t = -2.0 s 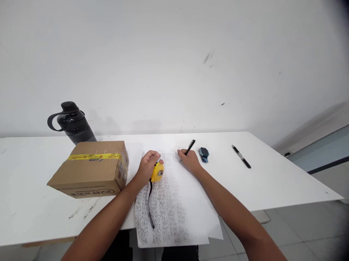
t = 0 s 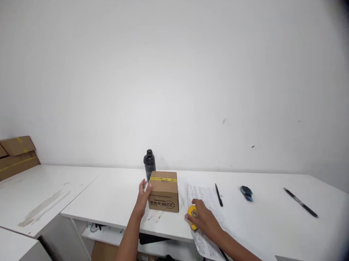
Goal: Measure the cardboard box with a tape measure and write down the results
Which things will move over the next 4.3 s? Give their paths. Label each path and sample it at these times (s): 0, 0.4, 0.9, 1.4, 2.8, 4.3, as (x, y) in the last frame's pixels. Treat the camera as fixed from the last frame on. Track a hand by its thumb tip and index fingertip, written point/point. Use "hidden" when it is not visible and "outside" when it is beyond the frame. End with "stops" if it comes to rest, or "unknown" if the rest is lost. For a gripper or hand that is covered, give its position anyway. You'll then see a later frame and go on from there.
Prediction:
cardboard box with yellow tape: (164, 191) (166, 197) (168, 197) (170, 196) (166, 193) (169, 192)
yellow tape measure: (193, 217) (158, 172) (150, 176) (152, 175) (181, 180) (181, 181)
left hand: (151, 186)/(148, 183) (152, 188)/(153, 185) (156, 183)/(154, 185) (155, 183)/(156, 184) (153, 181)/(154, 180) (154, 182)/(154, 180)
right hand: (190, 212)/(192, 205) (155, 170)/(159, 166) (148, 175)/(149, 171) (149, 175)/(150, 171) (180, 180)/(177, 176) (182, 186)/(177, 173)

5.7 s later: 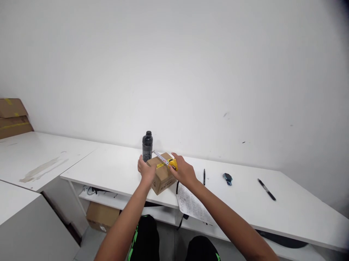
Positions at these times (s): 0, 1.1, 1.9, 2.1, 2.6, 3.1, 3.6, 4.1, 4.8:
cardboard box with yellow tape: (162, 173) (162, 174) (163, 173) (163, 174) (162, 173) (163, 173) (163, 173) (159, 172) (148, 190)
yellow tape measure: (173, 164) (176, 170) (176, 170) (177, 170) (176, 170) (176, 168) (176, 168) (182, 155) (156, 164)
left hand: (155, 166)/(142, 156) (155, 161)/(155, 156) (155, 160)/(157, 158) (155, 161)/(157, 158) (156, 159)/(157, 158) (159, 156)/(156, 158) (159, 156)/(155, 158) (148, 159)/(148, 162) (135, 175)/(134, 171)
right hand: (171, 166)/(172, 154) (174, 172)/(173, 160) (175, 172)/(174, 160) (175, 172)/(174, 161) (175, 173)/(174, 163) (175, 171)/(174, 160) (175, 171)/(173, 160) (179, 156)/(181, 148) (154, 164)/(155, 152)

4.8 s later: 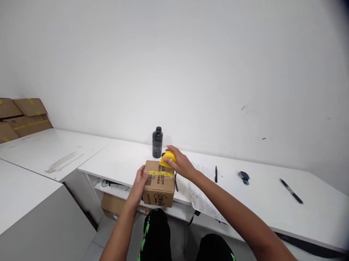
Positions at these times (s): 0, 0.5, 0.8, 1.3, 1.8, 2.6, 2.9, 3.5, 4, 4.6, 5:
cardboard box with yellow tape: (159, 184) (163, 189) (164, 190) (164, 189) (163, 184) (164, 182) (164, 181) (164, 181) (166, 169) (168, 156) (168, 156)
yellow tape measure: (168, 159) (152, 164) (152, 164) (157, 164) (179, 169) (190, 171) (189, 171) (188, 169) (186, 154) (217, 209) (212, 162)
left hand: (146, 170)/(145, 165) (158, 174)/(153, 164) (158, 173)/(154, 165) (158, 172)/(154, 161) (159, 172)/(153, 162) (161, 168)/(153, 161) (161, 168)/(152, 161) (159, 164)/(154, 159) unknown
right hand: (165, 159)/(166, 147) (149, 167)/(146, 154) (150, 167)/(147, 155) (156, 168)/(153, 155) (178, 173)/(173, 158) (188, 175)/(183, 162) (187, 174)/(182, 162) (187, 173)/(182, 162) (186, 156)/(183, 149) (221, 219)/(229, 205) (226, 165)/(219, 159)

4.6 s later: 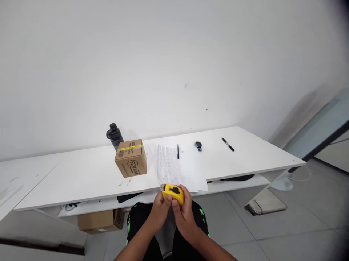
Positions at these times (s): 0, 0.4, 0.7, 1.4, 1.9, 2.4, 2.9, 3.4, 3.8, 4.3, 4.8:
yellow tape measure: (173, 193) (168, 148) stops
slim all-black pen: (178, 151) (178, 151) (175, 148) (190, 146) (189, 148) (190, 147) (191, 146) (191, 147) (191, 147) (191, 147) (194, 147)
left hand: (169, 192)/(171, 189) (171, 149)/(167, 149) (172, 149)/(168, 147) (173, 149)/(170, 147) (171, 148)/(171, 144) stops
right hand: (176, 200)/(182, 185) (182, 146)/(176, 142) (182, 147)/(179, 146) (181, 143)/(182, 150) (180, 146)/(181, 151) (180, 145)/(182, 151) (181, 145)/(183, 151) (182, 145)/(183, 151) (182, 144)/(184, 151) (183, 144)/(186, 151) (183, 142)/(184, 149)

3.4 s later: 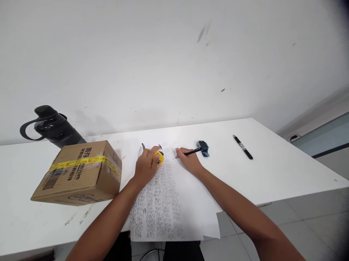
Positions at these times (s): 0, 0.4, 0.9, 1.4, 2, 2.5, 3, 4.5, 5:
cardboard box with yellow tape: (80, 173) (80, 173) (80, 173) (80, 173) (80, 173) (80, 173) (80, 173) hidden (93, 188)
yellow tape measure: (159, 157) (158, 158) (156, 159) (156, 159) (156, 158) (155, 159) (155, 160) (22, 185) (58, 177)
slim all-black pen: (190, 152) (190, 152) (190, 152) (195, 154) (194, 154) (193, 155) (178, 165) (150, 235) (150, 235)
left hand: (157, 155)/(159, 148) (160, 157)/(159, 149) (156, 156)/(156, 149) (156, 156)/(156, 149) (156, 157)/(154, 149) (157, 157)/(152, 150) (157, 160)/(145, 147) unknown
right hand: (177, 149)/(178, 159) (177, 149)/(179, 159) (178, 149)/(182, 159) (180, 146)/(179, 156) (179, 147)/(178, 156) (179, 147)/(179, 155) (171, 156)/(168, 153) (15, 194)/(38, 175) (55, 189)/(74, 172)

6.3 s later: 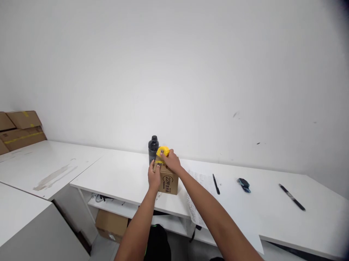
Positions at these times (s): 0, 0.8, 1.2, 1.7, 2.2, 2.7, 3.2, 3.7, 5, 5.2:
cardboard box with yellow tape: (167, 179) (167, 180) (167, 180) (168, 180) (166, 177) (166, 183) (157, 184) (155, 188) stops
yellow tape measure: (163, 152) (162, 154) (162, 155) (163, 156) (179, 178) (158, 157) (159, 153) (151, 165) (162, 172) (146, 168)
right hand: (161, 152)/(166, 153) (160, 156)/(162, 146) (160, 158)/(162, 149) (162, 160)/(164, 150) (177, 183)/(180, 170) (158, 163)/(160, 150) (159, 154)/(162, 149) (150, 169)/(151, 158) (163, 178)/(166, 171) (145, 173)/(150, 167)

